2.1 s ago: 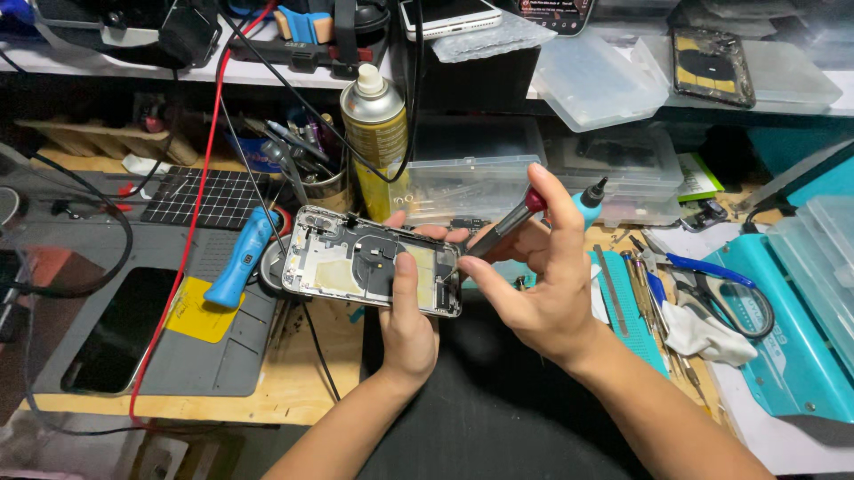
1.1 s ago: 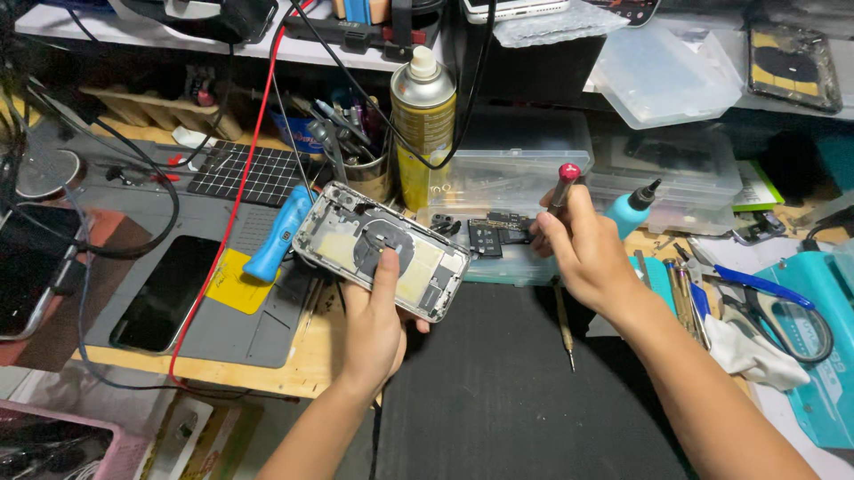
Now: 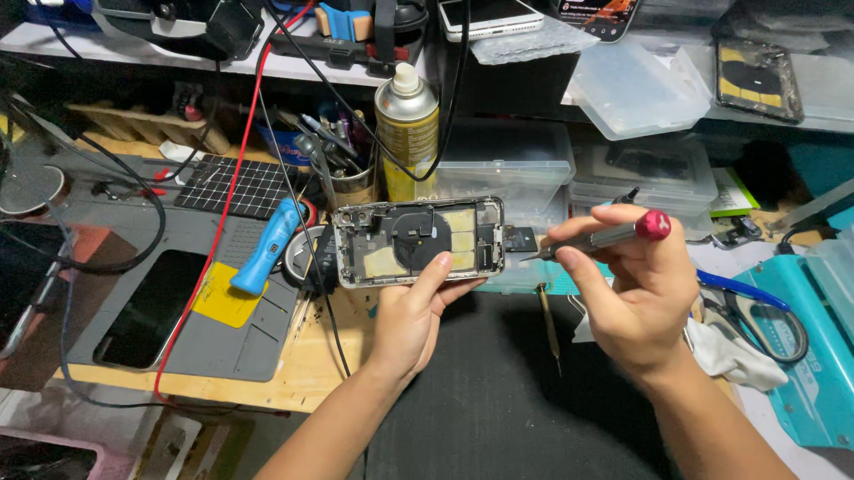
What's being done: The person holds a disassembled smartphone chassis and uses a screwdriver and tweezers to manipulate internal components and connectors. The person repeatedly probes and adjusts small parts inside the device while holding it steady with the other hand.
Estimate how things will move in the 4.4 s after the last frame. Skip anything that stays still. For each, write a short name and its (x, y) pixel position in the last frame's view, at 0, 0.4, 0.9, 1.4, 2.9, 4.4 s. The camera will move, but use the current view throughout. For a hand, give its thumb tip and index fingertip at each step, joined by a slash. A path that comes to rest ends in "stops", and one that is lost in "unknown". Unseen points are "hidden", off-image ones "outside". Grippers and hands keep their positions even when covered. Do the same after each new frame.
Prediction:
open smartphone chassis: (419, 241) (398, 249) (461, 265) (467, 254) (442, 254) (438, 268)
silver screwdriver with red cap: (598, 239) (516, 296) (508, 329) stops
curved metal tweezers: hidden hidden hidden (602, 337) (542, 254) (526, 255)
small white wipe: (583, 324) (583, 324) (583, 324) (629, 317) hidden hidden
left hand: (443, 256)/(460, 243) (427, 262)/(439, 243) (506, 293)/(474, 216) (515, 301)/(478, 211) (488, 266)/(450, 200) (486, 271)/(451, 205)
right hand: (566, 253)/(601, 207) (521, 317)/(527, 296) (571, 302)/(588, 292) (656, 295)/(654, 285) (540, 269)/(528, 230) (530, 270)/(530, 259)

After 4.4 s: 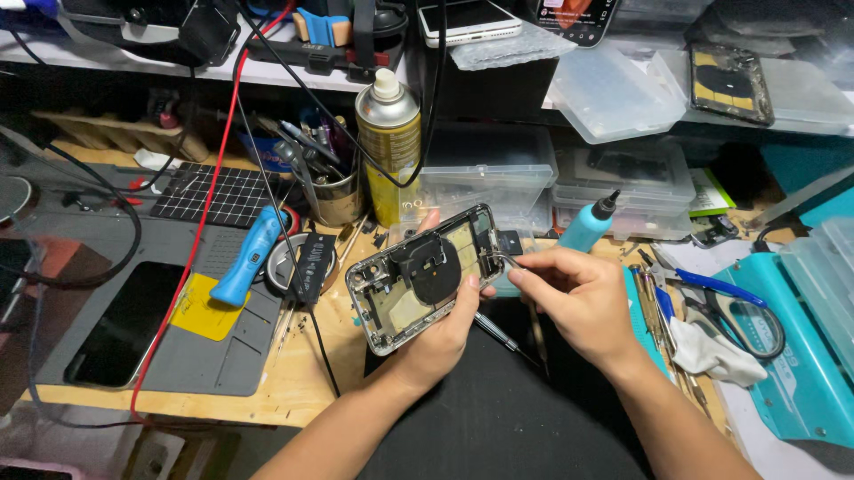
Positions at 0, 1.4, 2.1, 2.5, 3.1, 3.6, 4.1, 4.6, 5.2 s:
open smartphone chassis: (424, 277) (422, 274) (395, 257) (400, 254) (414, 256) (421, 263) (422, 264) (425, 261) (424, 253)
curved metal tweezers: (512, 261) (512, 279) (529, 258) (529, 245) (542, 243) (547, 243) (538, 240) (545, 243) (544, 249)
left hand: (473, 280)/(435, 214) (470, 275)/(430, 218) (438, 261)/(402, 211) (440, 261)/(453, 254) (451, 269)/(459, 257) (458, 275)/(467, 267) (457, 278)/(469, 269) (457, 280)/(466, 279) (448, 275)/(457, 276)
right hand: (516, 276)/(516, 265) (492, 262)/(495, 257) (527, 268)/(525, 260) (517, 253)/(515, 235) (529, 247)/(533, 230) (531, 244)/(532, 229) (537, 246)/(532, 240) (546, 252)/(542, 249) (548, 259)/(545, 254)

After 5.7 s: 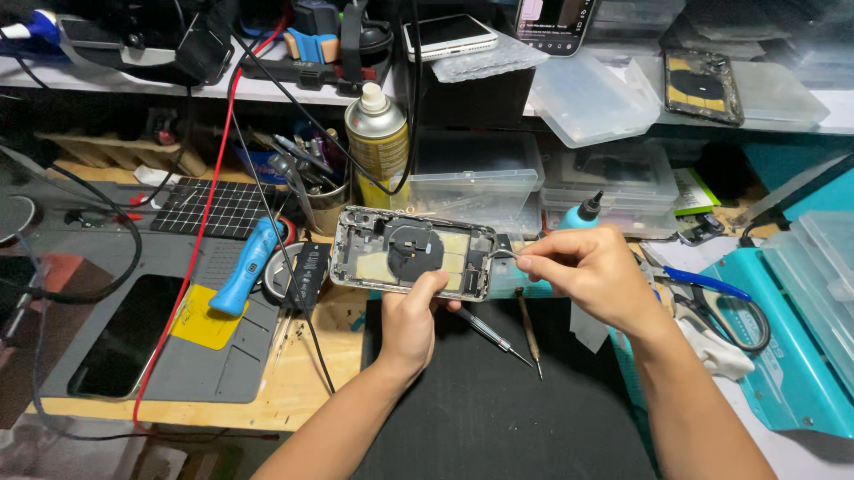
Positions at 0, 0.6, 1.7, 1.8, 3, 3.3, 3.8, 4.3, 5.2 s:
open smartphone chassis: (414, 255) (413, 256) (415, 256) (416, 256) (392, 255) (402, 263) stops
curved metal tweezers: (520, 256) (527, 241) (519, 253) (519, 253) (544, 235) (537, 244) (540, 241) (542, 239) (522, 247)
left hand: (439, 272)/(451, 274) (443, 270)/(452, 267) (446, 274)/(454, 269) (447, 273)/(455, 268) (430, 265)/(416, 229) (472, 288)/(418, 216) (465, 282)/(419, 218) (467, 281)/(412, 212) (465, 284)/(410, 215)
right hand: (525, 261)/(521, 264) (524, 248)/(522, 239) (522, 260)/(516, 262) (522, 259)/(516, 262) (549, 245)/(554, 237) (534, 252)/(530, 235) (556, 265)/(534, 229) (561, 272)/(517, 236) (543, 256)/(530, 238)

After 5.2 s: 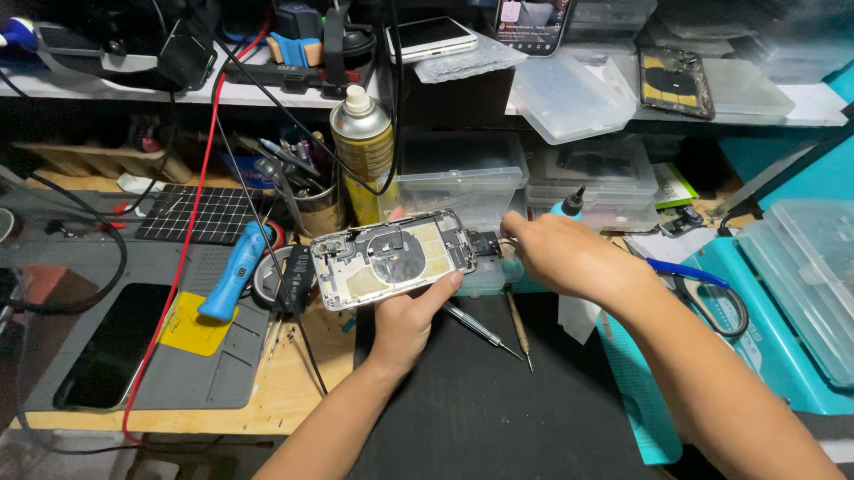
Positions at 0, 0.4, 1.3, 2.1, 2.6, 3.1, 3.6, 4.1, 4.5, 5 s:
open smartphone chassis: (394, 259) (391, 260) (398, 254) (498, 256) (462, 261) (430, 257) (391, 243) stops
curved metal tweezers: (510, 241) (514, 242) (525, 243) (552, 319) stops
brass screwdriver with blue band: hidden hidden hidden hidden hidden (613, 230) (525, 221) (511, 252) (501, 260) (488, 261)
left hand: (455, 278)/(399, 212) (453, 279)/(399, 214) (443, 280)/(449, 271) (554, 298)/(527, 219) (520, 293)/(483, 215) (473, 264)/(446, 209) (405, 235)/(422, 205) (426, 252)/(421, 195) (428, 256)/(423, 196) (423, 251)/(426, 204)
right hand: (530, 249)/(517, 233) (511, 236)/(506, 231) (530, 252)/(528, 234) (648, 278)/(643, 271) (609, 281)/(627, 278) (610, 232)/(620, 238) (517, 229)/(524, 192) (500, 261)/(533, 207) (490, 273)/(510, 216) (463, 283)/(481, 229)

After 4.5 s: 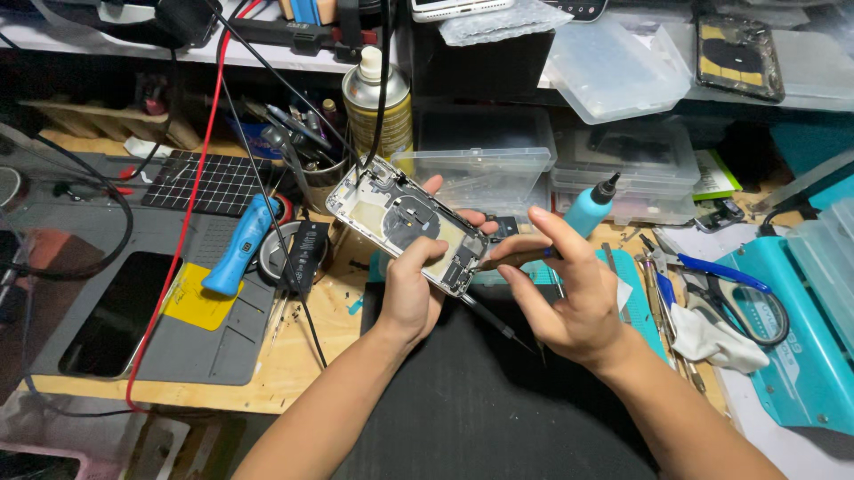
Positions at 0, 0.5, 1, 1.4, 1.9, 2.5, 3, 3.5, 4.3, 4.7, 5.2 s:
open smartphone chassis: (407, 224) (405, 226) (385, 227) (383, 230) (382, 231) (378, 233) (373, 233) (376, 235) (382, 236) (394, 235) (399, 236)
brass screwdriver with blue band: (520, 257) (505, 258) (504, 235) (495, 228) (494, 227) (493, 223) (491, 226) (498, 227) (531, 198) (567, 197) (572, 225)
left hand: (440, 245)/(437, 179) (434, 239)/(440, 188) (418, 236)/(425, 193) (419, 239)/(425, 192) (416, 238)/(421, 192) (415, 239)/(417, 191) (415, 239)/(413, 190) (425, 243)/(411, 192) (416, 237)/(415, 183) (427, 235)/(418, 179) (434, 235)/(424, 179)
right hand: (506, 269)/(535, 211) (475, 279)/(501, 222) (476, 250)/(495, 188) (474, 257)/(486, 177) (463, 264)/(483, 176) (469, 250)/(486, 164) (472, 254)/(481, 171) (474, 249)/(507, 158) (523, 209)/(523, 208) (550, 206)/(542, 200) (545, 235)/(543, 217)

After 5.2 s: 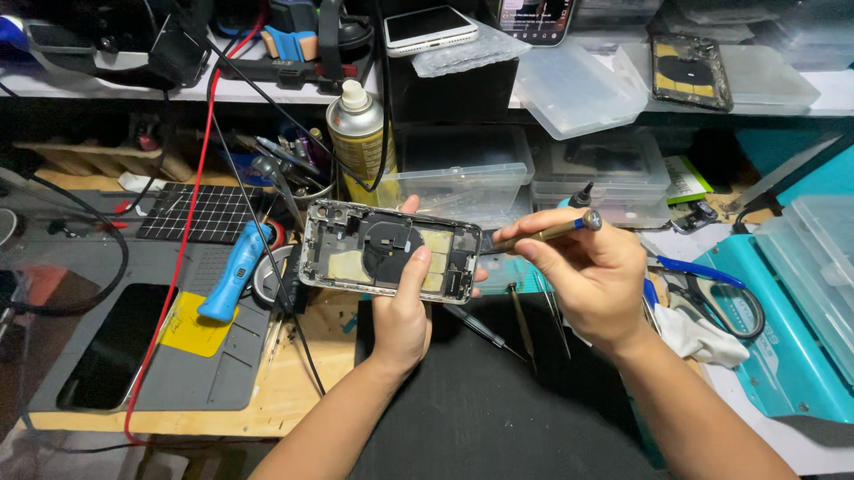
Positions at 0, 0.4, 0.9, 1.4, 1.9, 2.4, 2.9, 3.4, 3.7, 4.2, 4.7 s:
open smartphone chassis: (390, 252) (391, 252) (391, 254) (389, 259) (385, 262) (373, 262) (368, 263) stops
brass screwdriver with blue band: (550, 232) (541, 240) (513, 262) (485, 247) (486, 233) (476, 240) (476, 231) (471, 233) (471, 241) (465, 231) (470, 229)
left hand: (422, 249)/(410, 198) (423, 251)/(413, 198) (428, 258)/(410, 209) (439, 268)/(408, 209) (433, 267)/(400, 209) (424, 263)/(393, 209) (419, 264)/(383, 207) (419, 268)/(376, 210) stops
right hand: (526, 243)/(522, 226) (521, 248)/(517, 233) (488, 269)/(489, 251) (464, 259)/(495, 215) (467, 251)/(485, 200) (468, 255)/(472, 211) (466, 239)/(479, 203) (457, 244)/(477, 199) (465, 253)/(476, 208) (458, 250)/(464, 201) (456, 242)/(472, 196)

